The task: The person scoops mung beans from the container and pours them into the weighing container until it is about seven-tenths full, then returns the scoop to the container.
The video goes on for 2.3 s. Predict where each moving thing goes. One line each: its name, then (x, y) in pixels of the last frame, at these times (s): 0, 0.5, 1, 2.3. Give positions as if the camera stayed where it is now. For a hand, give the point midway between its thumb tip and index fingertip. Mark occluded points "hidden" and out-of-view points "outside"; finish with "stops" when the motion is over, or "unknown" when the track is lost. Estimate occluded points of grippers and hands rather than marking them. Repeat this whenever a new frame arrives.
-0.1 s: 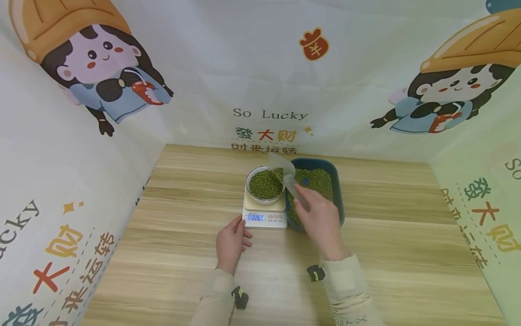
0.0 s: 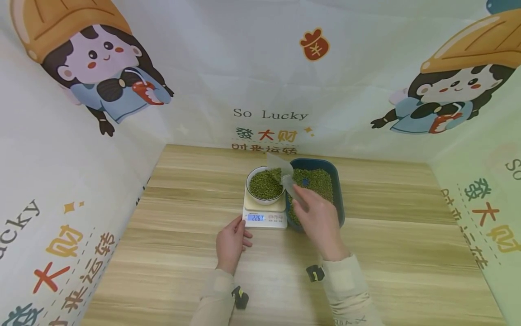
translucent plastic scoop: (284, 175) (282, 173) (285, 172) (302, 179)
right hand: (285, 190) (284, 190) (287, 189) (309, 194)

